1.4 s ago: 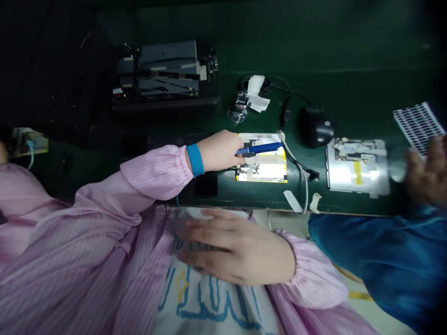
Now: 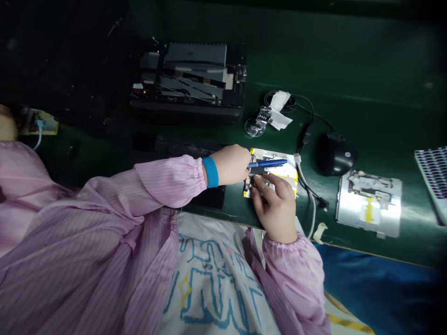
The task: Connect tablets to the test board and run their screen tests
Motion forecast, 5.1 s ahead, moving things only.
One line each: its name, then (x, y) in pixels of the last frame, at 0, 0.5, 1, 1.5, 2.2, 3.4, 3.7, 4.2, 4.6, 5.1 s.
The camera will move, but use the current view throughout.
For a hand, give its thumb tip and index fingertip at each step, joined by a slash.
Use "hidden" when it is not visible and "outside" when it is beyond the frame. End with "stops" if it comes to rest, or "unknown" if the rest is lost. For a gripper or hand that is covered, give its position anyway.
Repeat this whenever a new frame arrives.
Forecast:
black tablet: (184, 175) (184, 175) (179, 171) (169, 164) (184, 176) (181, 184) (181, 185) (190, 177) (191, 175) (188, 177)
blue pen: (267, 164) (269, 164) (130, 130) (125, 114) (117, 122) (101, 128) (102, 126) (108, 123) stops
clear protective film: hidden hidden hidden hidden hidden hidden hidden (209, 201) (187, 205) (163, 210)
left hand: (243, 168)/(242, 170) (253, 170)/(249, 169) (140, 141)/(136, 142) (142, 126)/(132, 133) (129, 132)/(132, 136) (118, 136)/(125, 141) (116, 134)/(125, 139) (124, 132)/(130, 138) (128, 136)/(130, 137) (129, 137)/(134, 136)
right hand: (254, 189)/(252, 177) (251, 187)/(250, 175) (255, 175)/(268, 160) (252, 160)/(263, 148) (197, 192)/(208, 164) (133, 137)/(137, 133) (123, 145)/(127, 149) (246, 155)/(243, 157) unknown

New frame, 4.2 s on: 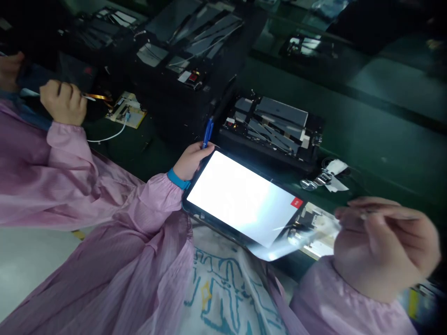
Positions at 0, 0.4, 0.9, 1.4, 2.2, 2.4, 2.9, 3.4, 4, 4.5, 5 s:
clear protective film: (297, 237) (273, 233) (246, 228) (241, 230) (306, 214) (325, 203) (301, 199) hidden hidden hidden hidden
left hand: (217, 145)/(217, 150) (220, 149)/(217, 150) (220, 151)/(220, 149) (223, 151)/(220, 148) (219, 148)/(220, 148) (219, 148)/(220, 149) (219, 149)/(220, 150) (214, 135)/(219, 150) (217, 140)/(220, 151) (218, 146)/(219, 151) (217, 147)/(220, 150)

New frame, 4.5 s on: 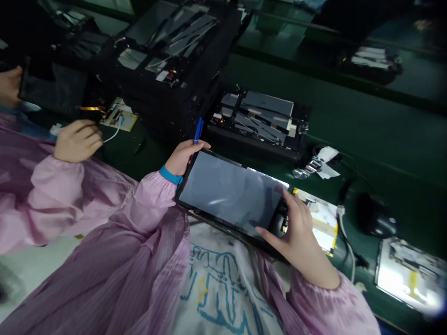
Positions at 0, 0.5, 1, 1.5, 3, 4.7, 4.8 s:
black tablet: (233, 194) (233, 194) (233, 192) (231, 191) (230, 185) stops
light grey cable: (350, 249) (350, 249) (350, 249) (350, 249) (352, 242) (421, 291) (440, 298)
left hand: (205, 142)/(208, 147) (205, 143)/(209, 146) (206, 144)/(209, 146) (207, 146)/(209, 148) (206, 141)/(207, 145) (202, 139)/(201, 137) (203, 138)/(201, 137)
right hand: (258, 225)/(283, 190) (259, 229)/(280, 192) (256, 228)/(279, 194) (228, 223)/(221, 210) (335, 206)/(332, 210) outside outside

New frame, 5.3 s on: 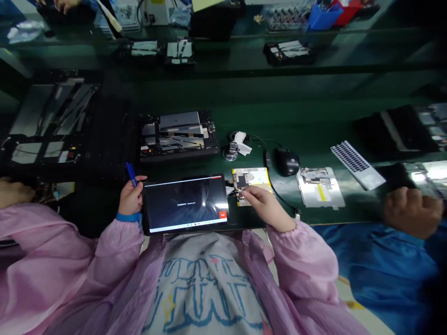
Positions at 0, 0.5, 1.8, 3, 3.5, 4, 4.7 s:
light grey cable: (264, 223) (250, 204) (241, 208) (236, 212) (280, 247) hidden hidden
black mouse adapter cable: (274, 189) (274, 189) (274, 189) (274, 189) (275, 192) (236, 171) (242, 174)
right hand: (240, 193)/(241, 201) (234, 197)/(231, 198) (231, 206)/(228, 204) (230, 214)/(226, 208) (294, 210)/(299, 212) (231, 197)/(237, 198) (232, 199)/(235, 203)

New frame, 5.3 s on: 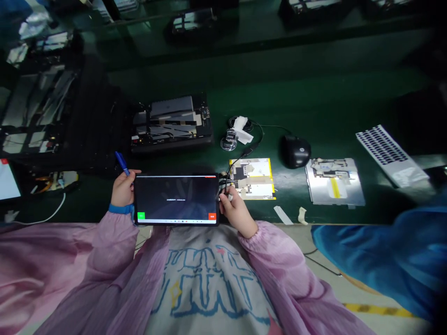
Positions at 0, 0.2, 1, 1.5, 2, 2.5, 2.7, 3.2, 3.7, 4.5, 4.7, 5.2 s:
light grey cable: hidden hidden (227, 194) (265, 213) (299, 198) (274, 179) (273, 169) (293, 168) (286, 173) stops
black mouse adapter cable: (233, 164) (227, 167) (216, 169) (216, 169) (284, 142) (251, 177) (256, 178) stops
right hand: (219, 193)/(221, 196) (226, 199)/(230, 191) (224, 205)/(221, 204) (254, 169)/(259, 175) (289, 87)/(309, 92) (256, 162)/(239, 156) (252, 175)/(248, 155) (249, 163)/(254, 160) (211, 232)/(210, 224) (191, 235)/(191, 217) (204, 230)/(193, 222) (206, 233)/(211, 209)

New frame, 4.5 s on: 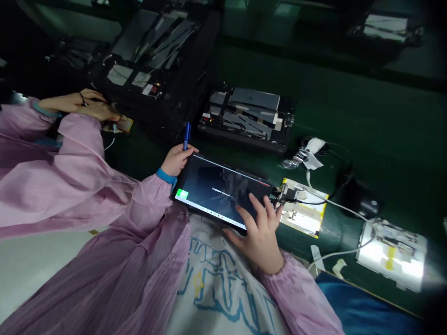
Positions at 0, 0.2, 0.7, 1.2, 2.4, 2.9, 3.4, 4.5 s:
black tablet: (222, 193) (222, 193) (220, 192) (221, 191) (223, 202) (222, 200) (223, 208) (220, 188)
blue pen: (186, 137) (187, 136) (186, 135) (186, 135) (185, 142) (183, 147) (183, 145) (186, 133)
left hand: (195, 149)/(195, 152) (195, 149)/(195, 152) (195, 148)/(194, 152) (196, 147)/(195, 150) (194, 153)/(195, 154) (190, 159)/(193, 160) (191, 159)/(193, 159) (193, 147)/(195, 147)
right hand: (226, 226)/(233, 209) (235, 226)/(229, 215) (238, 230)/(264, 212) (237, 224)/(263, 207) (236, 227)/(264, 207) unknown

